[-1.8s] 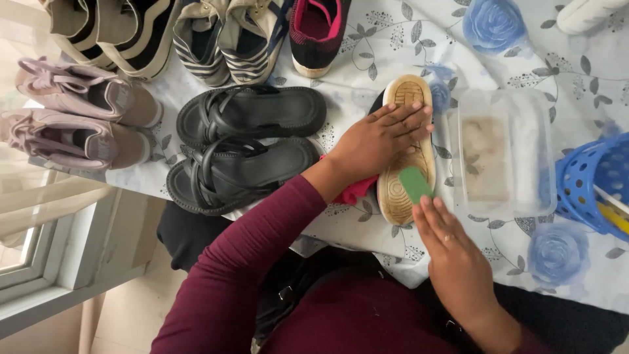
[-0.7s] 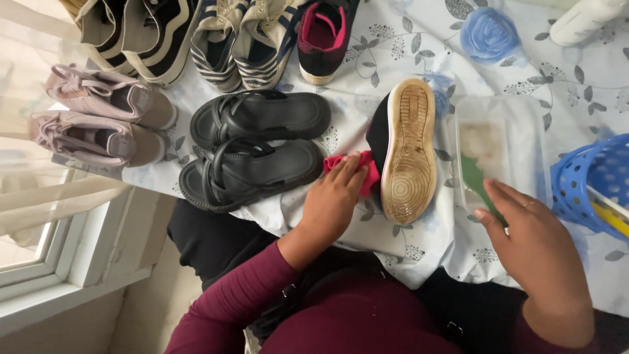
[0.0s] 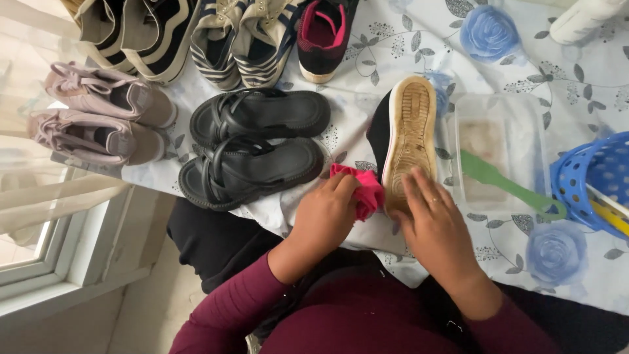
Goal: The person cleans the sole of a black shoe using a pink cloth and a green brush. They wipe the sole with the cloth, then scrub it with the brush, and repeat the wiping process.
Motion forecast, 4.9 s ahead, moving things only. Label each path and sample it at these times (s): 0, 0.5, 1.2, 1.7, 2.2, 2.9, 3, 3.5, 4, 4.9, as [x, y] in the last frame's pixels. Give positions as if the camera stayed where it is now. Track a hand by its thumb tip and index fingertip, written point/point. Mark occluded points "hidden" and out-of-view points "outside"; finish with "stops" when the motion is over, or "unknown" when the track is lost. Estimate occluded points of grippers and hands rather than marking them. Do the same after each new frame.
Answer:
black shoe with tan sole: [407, 146] [416, 134] [405, 141] stops
pink cloth: [363, 190] [363, 189] [390, 225] [389, 224] [406, 225] [435, 227] [435, 229] [412, 226] [383, 161] [381, 167]
left hand: [351, 198]/[354, 189] [361, 208]/[363, 195] [390, 236]/[378, 226] [363, 231]/[365, 229] [353, 231]/[359, 220] [374, 234]/[387, 220] [384, 251]/[398, 230] [363, 209]/[367, 207] [389, 196]/[392, 158] [381, 201]/[393, 172]
right hand: [396, 211]/[401, 176] [399, 193]/[422, 148] [396, 202]/[396, 171] [405, 246]/[402, 237] [445, 252]/[448, 246] [496, 241]/[506, 239] [501, 245]/[511, 245] [472, 218]/[494, 212] [396, 178]/[405, 149] [412, 227]/[390, 201]

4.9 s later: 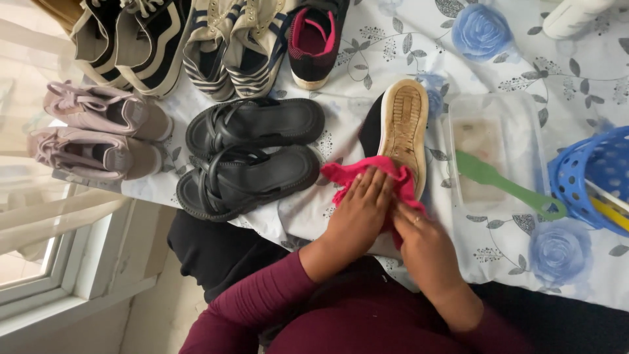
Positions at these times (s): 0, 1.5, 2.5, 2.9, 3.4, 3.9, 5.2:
black shoe with tan sole: [401, 141] [401, 141] [393, 137] [389, 135] [400, 131] [399, 134] [407, 139]
pink cloth: [378, 171] [364, 196] [391, 227] [390, 218] [393, 204] [381, 211] [402, 213]
left hand: [379, 206]/[391, 176] [374, 217]/[378, 214] [375, 233]/[377, 224] [375, 217]/[363, 196] [371, 195]/[354, 182] [362, 188]/[351, 174] [385, 196]/[372, 184]
right hand: [412, 231]/[389, 205] [400, 217]/[395, 213] [411, 227]/[409, 225] [412, 216]/[409, 214] [426, 198]/[416, 197] [403, 226]/[402, 215] [408, 219]/[441, 170]

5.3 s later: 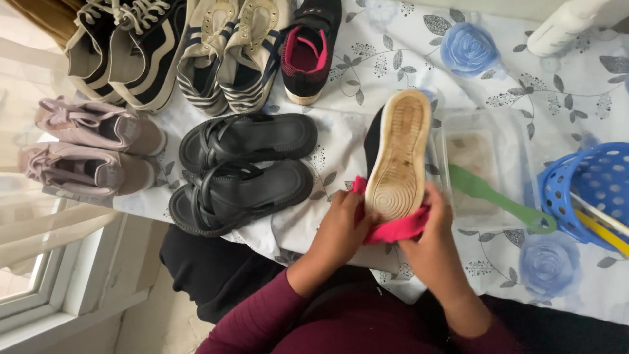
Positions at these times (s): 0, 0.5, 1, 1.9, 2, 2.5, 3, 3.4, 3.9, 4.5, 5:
green brush: [499, 200] [499, 200] [499, 200] [480, 181] [483, 181] [496, 174] [495, 169] [467, 180] [467, 174] [488, 177] [427, 207]
pink cloth: [395, 229] [386, 242] [394, 243] [389, 244] stops
left hand: [375, 215]/[361, 203] [349, 217]/[352, 205] [387, 222]/[369, 190] [428, 241]/[431, 198] [446, 230]/[450, 204] [453, 221]/[449, 225] [465, 232]/[457, 202] [466, 233]/[445, 203] [465, 233]/[444, 203] [420, 199]/[430, 179] [384, 180]/[406, 163]
right hand: [387, 229]/[430, 181] [405, 264]/[408, 255] [407, 244]/[410, 235] [503, 201]/[489, 180] [503, 202]/[491, 182] [510, 196]/[505, 175] [501, 200]/[498, 172] [479, 215]/[475, 181] [484, 219]/[478, 177] [495, 218]/[494, 177] [440, 234]/[434, 212]

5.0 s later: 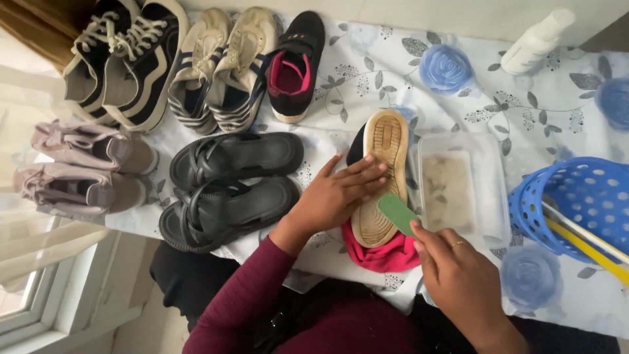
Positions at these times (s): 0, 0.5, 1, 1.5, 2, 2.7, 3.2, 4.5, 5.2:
green brush: [406, 220] [394, 219] [381, 211] [376, 206] [371, 217] [375, 204] [358, 220] [378, 218] [381, 203]
left hand: [366, 195]/[386, 177] [364, 193]/[384, 180] [381, 177]/[396, 163] [379, 175]/[397, 161] [376, 173]/[397, 160] [374, 173]/[395, 159] [373, 171]/[393, 158] [374, 172]/[393, 163] [380, 175]/[397, 160]
right hand: [419, 246]/[413, 226] [400, 239]/[400, 225] [419, 251]/[384, 214] [418, 249]/[376, 219] [407, 256]/[372, 229] [414, 245]/[377, 216] [405, 253]/[363, 231] [447, 256]/[383, 229] [430, 247]/[381, 215]

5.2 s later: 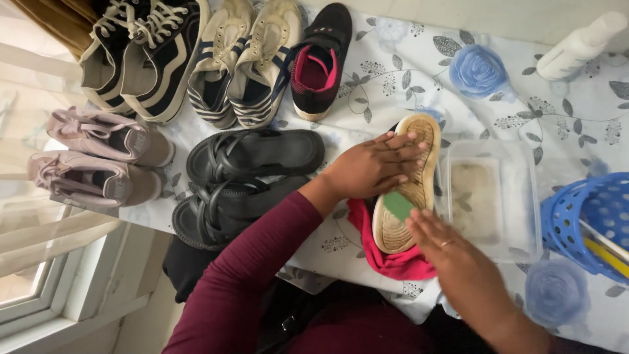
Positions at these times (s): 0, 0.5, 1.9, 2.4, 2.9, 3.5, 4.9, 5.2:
green brush: [404, 210] [397, 212] [404, 213] [405, 214] [404, 215] [399, 231] [399, 220] [387, 226]
right hand: [454, 258]/[405, 223] [446, 255]/[402, 223] [448, 260]/[409, 226] [453, 264]/[410, 226] [455, 262]/[409, 227] [437, 270]/[405, 242] [470, 260]/[406, 227] [448, 245]/[398, 229]

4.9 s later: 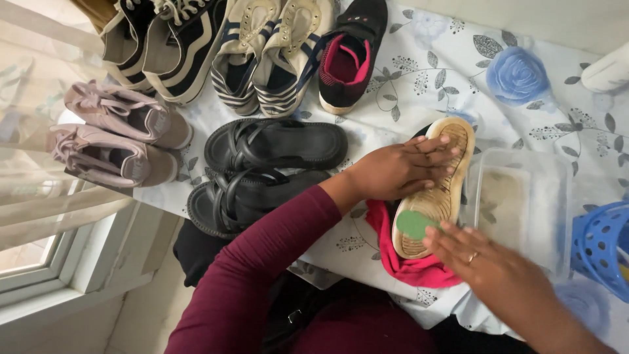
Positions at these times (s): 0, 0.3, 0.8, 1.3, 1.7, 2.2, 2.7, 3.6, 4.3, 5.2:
green brush: [421, 227] [410, 234] [413, 233] [415, 232] [417, 231] [426, 224] [430, 208] [432, 206] [420, 232] [419, 232]
right hand: [493, 276]/[429, 236] [474, 259]/[423, 238] [466, 261]/[429, 236] [494, 262]/[426, 236] [489, 264]/[426, 236] [484, 267]/[434, 229] [493, 248]/[442, 214] [489, 249]/[442, 212] [504, 274]/[433, 235] [491, 265]/[433, 235]

